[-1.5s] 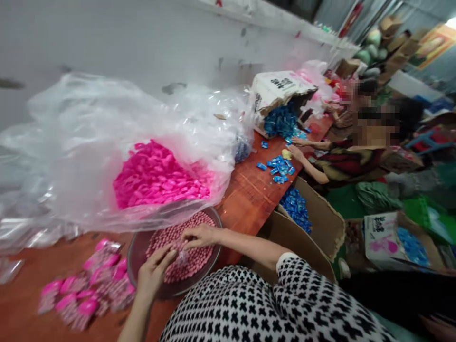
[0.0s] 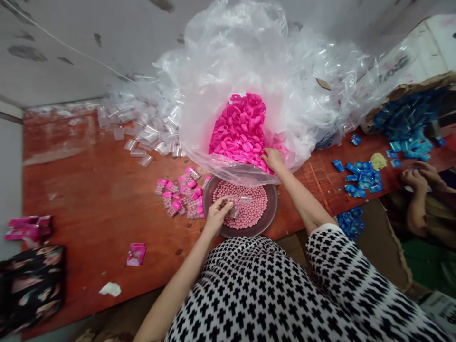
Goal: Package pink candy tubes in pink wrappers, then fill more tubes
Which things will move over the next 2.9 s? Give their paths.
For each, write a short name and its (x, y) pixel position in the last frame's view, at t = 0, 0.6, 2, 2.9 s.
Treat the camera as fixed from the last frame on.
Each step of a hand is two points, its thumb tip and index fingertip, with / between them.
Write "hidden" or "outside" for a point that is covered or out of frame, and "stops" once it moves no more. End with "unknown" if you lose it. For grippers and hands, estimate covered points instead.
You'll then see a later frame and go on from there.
clear plastic candy tube: (227, 202) (235, 195) (221, 213) (226, 216)
pink tube cap: (264, 155) (249, 201) (232, 192) (227, 210)
left hand: (233, 203)/(233, 197) (238, 201)/(237, 193) (226, 216)/(225, 205) (231, 219)/(235, 218)
right hand: (263, 156)/(263, 151) (250, 200)/(247, 196) (237, 206)/(231, 197) (236, 217)/(223, 209)

